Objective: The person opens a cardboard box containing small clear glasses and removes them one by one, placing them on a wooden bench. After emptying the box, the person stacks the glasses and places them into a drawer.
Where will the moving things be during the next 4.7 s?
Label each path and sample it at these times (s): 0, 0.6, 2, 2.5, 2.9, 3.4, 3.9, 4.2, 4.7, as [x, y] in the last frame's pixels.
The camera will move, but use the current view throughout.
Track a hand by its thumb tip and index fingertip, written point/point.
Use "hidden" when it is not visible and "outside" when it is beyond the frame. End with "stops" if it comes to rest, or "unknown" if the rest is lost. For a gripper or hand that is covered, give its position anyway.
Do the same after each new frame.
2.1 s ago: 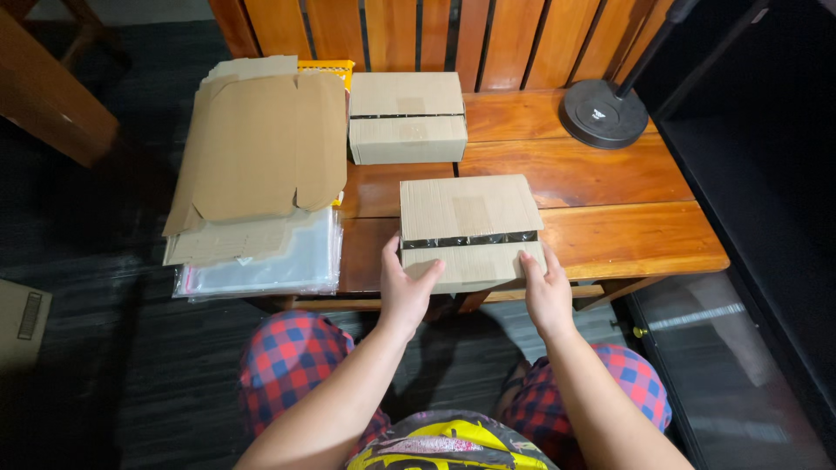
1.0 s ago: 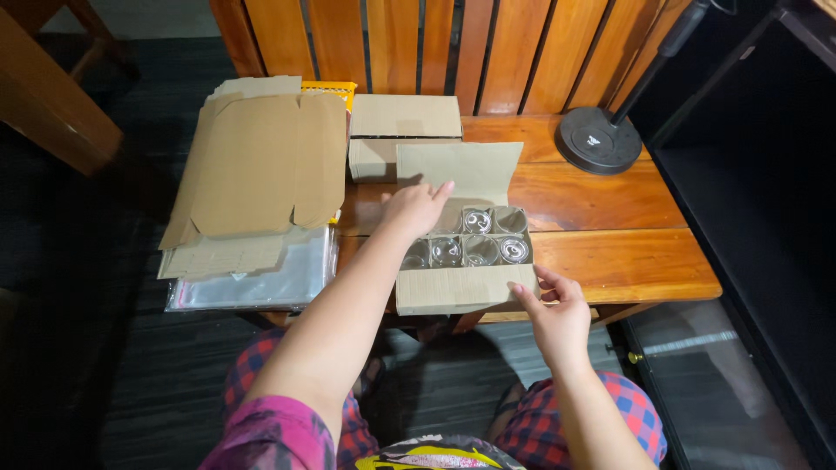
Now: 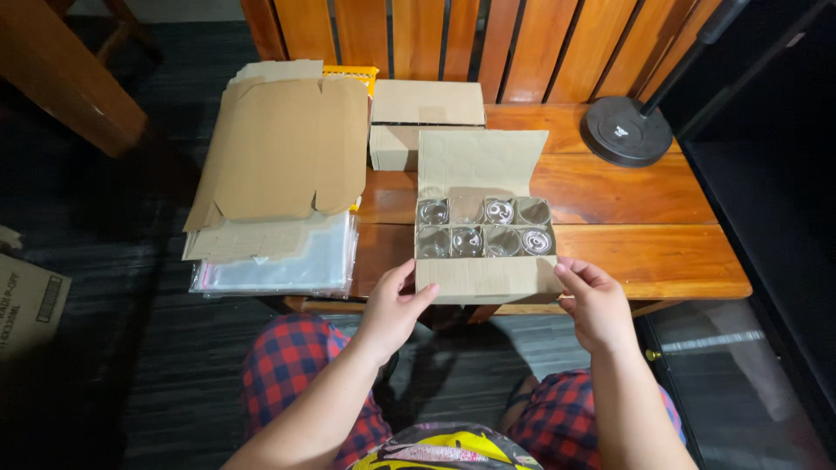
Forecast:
small clear glass: hidden hidden [542, 274] [542, 274] [542, 274] [542, 273] [542, 272] [541, 274] [584, 246]
left hand: [440, 289]/[412, 265] [419, 264]/[414, 255] [440, 348]/[430, 320] [443, 352]/[429, 316] [502, 336]/[506, 331] [533, 281]/[532, 261] [530, 287]/[526, 264] [530, 289]/[526, 265] [586, 256]/[588, 216]
right hand: [554, 266]/[558, 260] [573, 257]/[563, 263] [518, 346]/[515, 318] [522, 336]/[518, 315] [569, 300]/[574, 294] [557, 288]/[558, 259] [553, 297]/[555, 258] [552, 299]/[555, 261] [592, 265]/[601, 224]

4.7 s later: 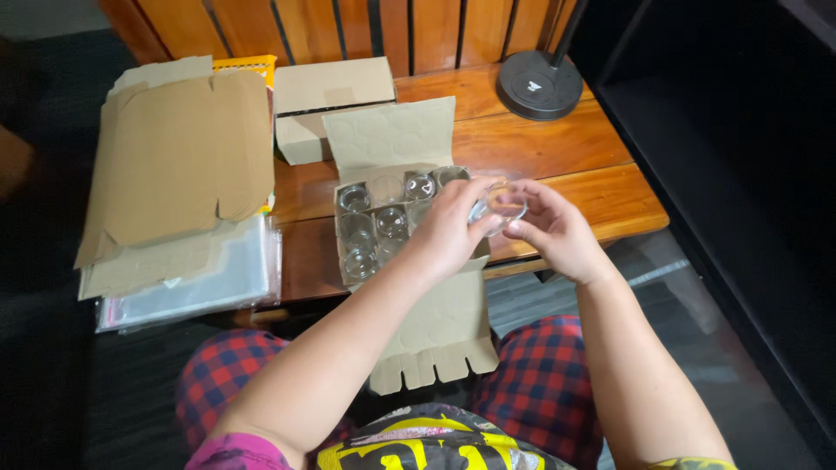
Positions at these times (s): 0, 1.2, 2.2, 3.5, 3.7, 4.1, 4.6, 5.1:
small clear glass: [499, 209] [609, 108] stops
left hand: [498, 219]/[494, 179] [614, 128]/[605, 105] [603, 122]/[583, 97] [427, 268]/[425, 231] [425, 269]/[425, 231] [424, 271]/[425, 231] stops
right hand: [507, 228]/[511, 184] [607, 116]/[636, 92] [617, 129]/[648, 115] [442, 265]/[447, 228] [436, 264]/[445, 225] stops

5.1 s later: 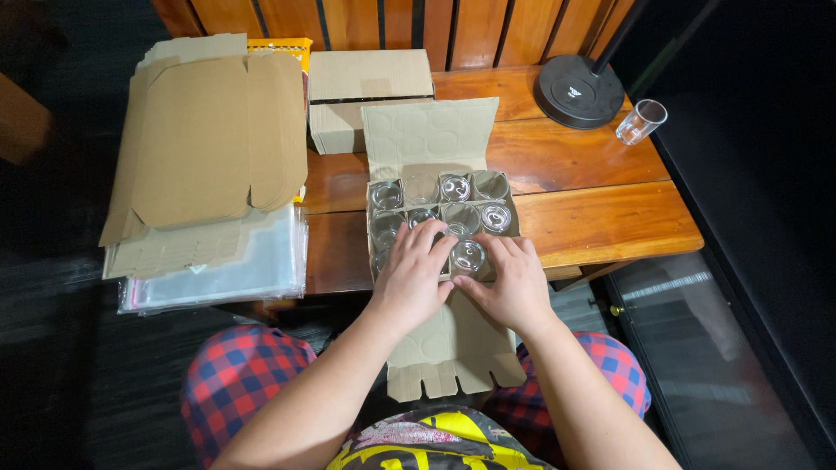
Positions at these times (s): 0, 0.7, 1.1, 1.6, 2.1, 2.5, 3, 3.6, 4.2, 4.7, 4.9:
small clear glass: [469, 256] [469, 255] [485, 248] [541, 234] [596, 199] [611, 161] [621, 129] [618, 127] stops
left hand: [446, 286]/[453, 241] [449, 283]/[456, 240] [468, 277]/[476, 226] [536, 244]/[529, 219] [602, 221]/[591, 184] [615, 174]/[606, 160] [636, 144]/[615, 129] [640, 142]/[610, 126] [648, 152]/[622, 153] [527, 171]/[524, 149] [459, 203]/[455, 185]
right hand: [459, 280]/[474, 239] [456, 278]/[476, 237] [467, 273]/[495, 232] [533, 252]/[580, 218] [584, 223]/[625, 197] [607, 176]/[634, 157] [622, 140]/[646, 126] [624, 140]/[643, 125] [617, 142]/[629, 142] [580, 178]/[589, 178] [546, 194]/[556, 191]

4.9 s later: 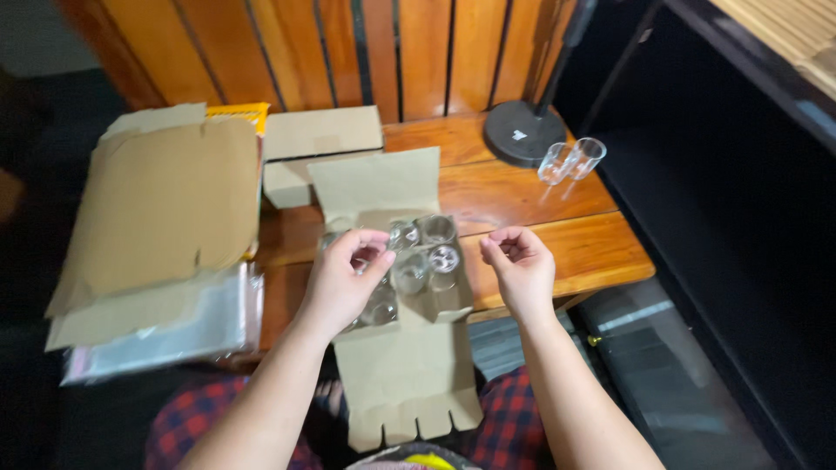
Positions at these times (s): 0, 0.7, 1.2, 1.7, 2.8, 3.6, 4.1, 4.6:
small clear glass: [380, 308] [375, 305] [376, 304] [376, 300] [396, 275] [521, 203] [532, 173] [532, 165]
left hand: [391, 258]/[387, 240] [353, 325]/[356, 292] [358, 327]/[358, 293] [359, 324]/[358, 289] [392, 304]/[378, 254] [516, 225]/[513, 183] [538, 192]/[525, 168] [541, 178]/[524, 159]
right hand: [483, 241]/[493, 238] [392, 322]/[383, 292] [386, 323]/[388, 288] [386, 322]/[389, 287] [389, 312]/[406, 252] [507, 221]/[543, 193] [528, 186]/[550, 171] [530, 177]/[549, 167]

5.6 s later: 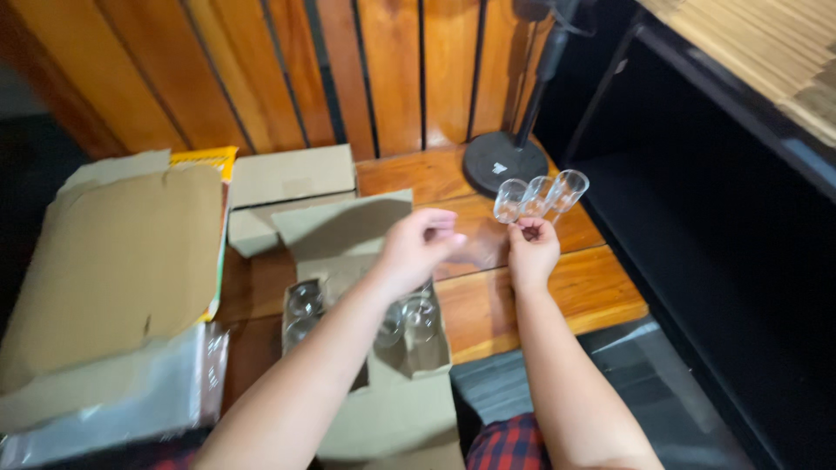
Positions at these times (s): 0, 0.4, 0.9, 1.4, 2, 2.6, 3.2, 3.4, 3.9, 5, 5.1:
small clear glass: [421, 313] [421, 313] [418, 309] [416, 308] [416, 309] [416, 311] [424, 307] [439, 301] [469, 288] [483, 217] [484, 213]
left hand: [462, 240]/[454, 217] [391, 305]/[387, 287] [397, 328]/[397, 305] [397, 326]/[395, 303] [396, 326]/[396, 303] [398, 327]/[397, 305] [406, 315]/[411, 290] [419, 308]/[418, 286] [465, 284]/[467, 297] [491, 238]/[475, 208] [492, 233]/[476, 206]
right hand: [513, 224]/[522, 222] [452, 281]/[459, 272] [411, 327]/[413, 299] [409, 335]/[411, 301] [407, 335]/[411, 302] [409, 338]/[427, 302] [404, 328]/[433, 294] [414, 319]/[445, 282] [464, 311]/[496, 269] [482, 233]/[500, 219] [480, 229]/[499, 214]

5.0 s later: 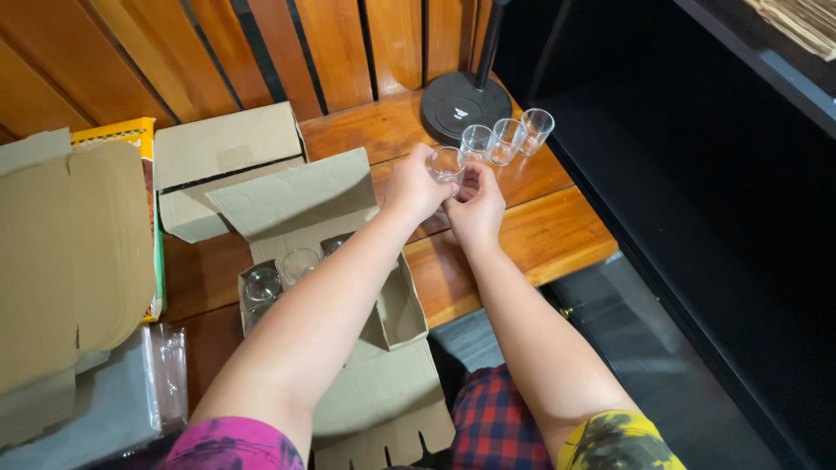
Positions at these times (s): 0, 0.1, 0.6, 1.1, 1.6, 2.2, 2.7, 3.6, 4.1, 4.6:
left hand: [456, 189]/[436, 158] [456, 184]/[437, 155] [451, 175]/[436, 149] [451, 170]/[432, 148] [363, 222]/[350, 200] [341, 322]/[329, 287] stops
right hand: [445, 186]/[464, 167] [444, 181]/[463, 162] [443, 172]/[458, 157] [449, 170]/[460, 165] [431, 208]/[448, 196] [353, 327]/[358, 274] [353, 325]/[359, 275] stops

